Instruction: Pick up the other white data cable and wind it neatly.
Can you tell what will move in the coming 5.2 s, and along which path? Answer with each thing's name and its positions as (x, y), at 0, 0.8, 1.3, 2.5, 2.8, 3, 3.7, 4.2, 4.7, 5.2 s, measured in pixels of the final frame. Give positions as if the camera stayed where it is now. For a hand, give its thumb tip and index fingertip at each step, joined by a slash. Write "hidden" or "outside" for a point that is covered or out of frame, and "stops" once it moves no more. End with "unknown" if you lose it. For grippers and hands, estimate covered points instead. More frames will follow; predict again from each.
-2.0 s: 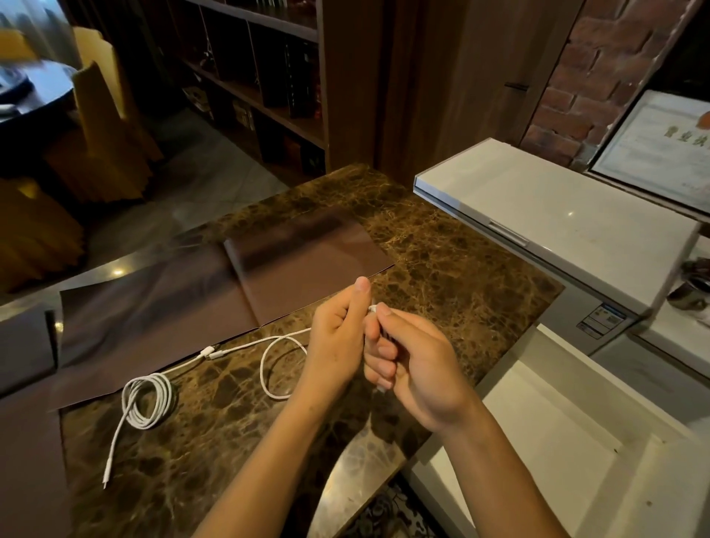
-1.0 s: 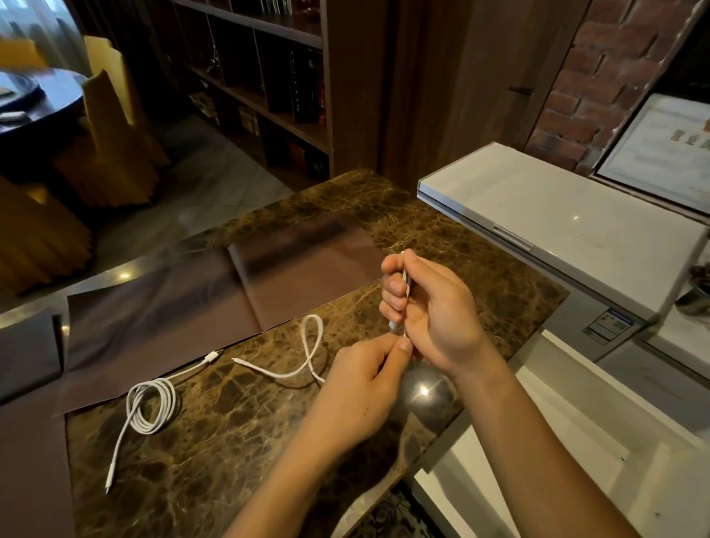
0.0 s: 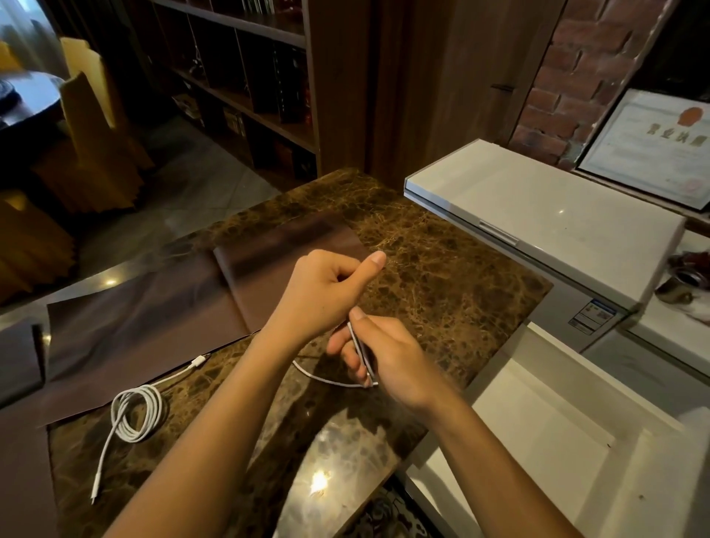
white data cable: (361, 355) (380, 295) (387, 292) (362, 364) (367, 356) (384, 301) (405, 282) (390, 346) (349, 379) (373, 330)
left hand: (383, 252)/(344, 302) (365, 315)/(383, 322) (382, 335)/(386, 364) (386, 264)/(347, 314) (370, 267)/(346, 326) (360, 307)/(378, 352) (392, 352)/(401, 386) (388, 348)/(366, 390) (382, 287)/(329, 331) (354, 295)/(385, 340)
right hand: (351, 306)/(330, 348) (377, 264)/(362, 294) (390, 241)/(366, 265) (356, 314)/(333, 368) (354, 318)/(342, 363) (388, 281)/(378, 326) (412, 242)/(393, 261) (378, 294)/(360, 329) (344, 332)/(321, 385) (380, 301)/(387, 361)

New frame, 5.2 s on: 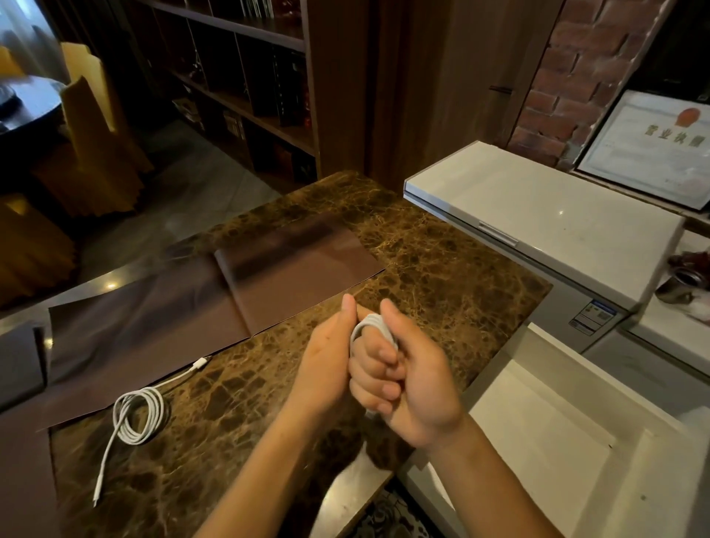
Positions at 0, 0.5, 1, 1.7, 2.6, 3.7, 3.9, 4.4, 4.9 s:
white data cable: (374, 331) (397, 323) (380, 351) (379, 371) (372, 374) (374, 370) (375, 374) (359, 393) (340, 390)
left hand: (355, 296)/(386, 341) (366, 334)/(394, 353) (368, 351)/(386, 358) (361, 353)/(383, 349) (361, 371)/(369, 353) (329, 364)/(332, 351) (310, 375)/(316, 358) (325, 362)/(337, 339) (326, 367)/(345, 364)
right hand: (380, 302)/(388, 361) (406, 295)/(422, 356) (386, 327)/(396, 379) (393, 333)/(388, 360) (378, 338)/(363, 360) (386, 330)/(383, 356) (388, 325)/(382, 361) (372, 344)/(365, 375) (378, 368)/(365, 379)

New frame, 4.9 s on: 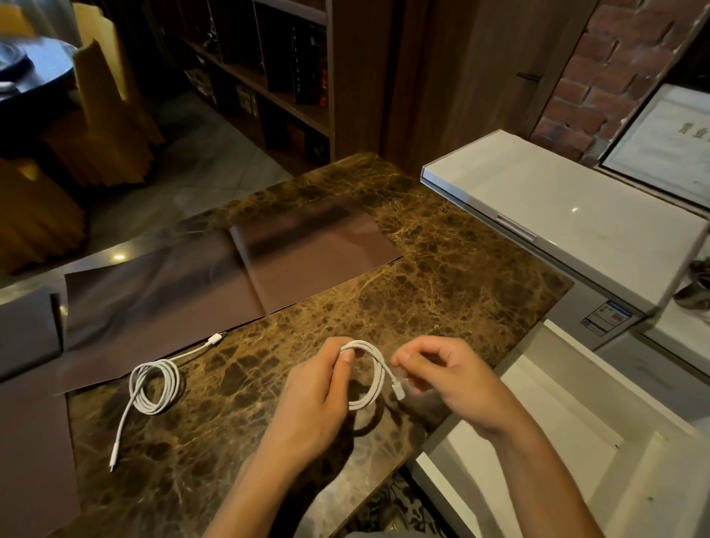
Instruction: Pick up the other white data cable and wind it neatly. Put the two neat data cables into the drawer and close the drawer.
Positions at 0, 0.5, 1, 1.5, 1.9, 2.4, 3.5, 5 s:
white data cable: (362, 375) (354, 372) (357, 370) (370, 373) (347, 371) (311, 372) (291, 377) (230, 380)
left hand: (348, 351)/(367, 349) (341, 353)/(356, 348) (350, 352)/(369, 348) (362, 357)/(383, 352) (337, 346)/(357, 343) (296, 348)/(319, 366) (280, 380)/(287, 365) (171, 393)/(161, 363)
right hand: (400, 355)/(387, 365) (392, 367)/(376, 379) (360, 368)/(367, 362) (365, 365)/(347, 357) (384, 351)/(370, 337) (383, 331)/(372, 318) (302, 361)/(300, 335) (173, 373)/(174, 364)

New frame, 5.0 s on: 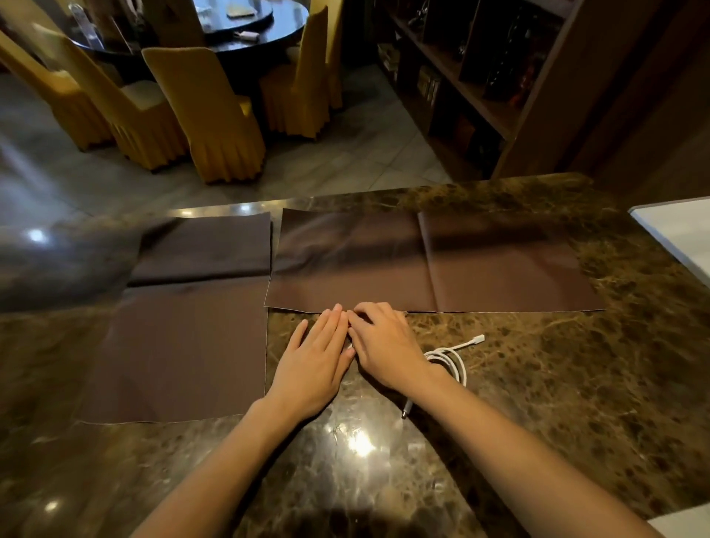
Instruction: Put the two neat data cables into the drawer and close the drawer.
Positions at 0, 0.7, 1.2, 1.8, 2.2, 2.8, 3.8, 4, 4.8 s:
white data cable: (444, 367) (444, 367) (441, 375) (445, 375) (597, 455) outside outside outside outside
white data cable: hidden (341, 338) (344, 344) (357, 342) (479, 384) outside (603, 526) (618, 532) outside
left hand: (350, 349)/(342, 317) (330, 316)/(332, 295) (341, 325)/(344, 322) (349, 331)/(357, 331) (463, 370)/(472, 366) outside (609, 517)/(588, 508) (627, 525)/(597, 511) outside
right hand: (353, 331)/(351, 322) (418, 316)/(421, 298) (451, 354)/(458, 379) (456, 381)/(453, 367) (590, 450)/(594, 429) outside outside outside outside

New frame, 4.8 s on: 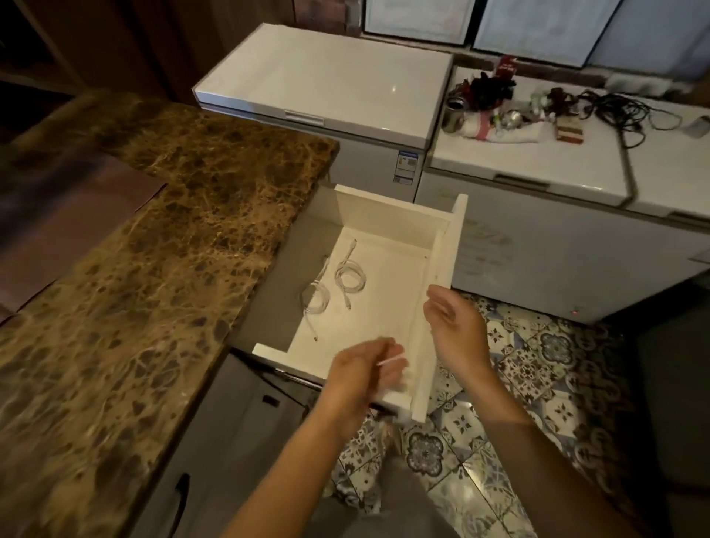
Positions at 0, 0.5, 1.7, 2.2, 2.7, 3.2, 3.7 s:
white drawer: (361, 294) (355, 299) (320, 283) (312, 277) (306, 267) (298, 262) (300, 257)
left hand: (384, 344)/(400, 349) (368, 423)/(420, 433) (286, 407)/(327, 396) (261, 401)/(299, 385) (239, 399)/(276, 378) (223, 397)/(257, 370) (213, 388)/(242, 361)
right hand: (427, 305)/(428, 287) (434, 370)/(432, 349) (332, 345)/(339, 319) (303, 341)/(313, 311) (276, 331)/(288, 305) (272, 303)/(272, 297) (258, 290)/(267, 283)

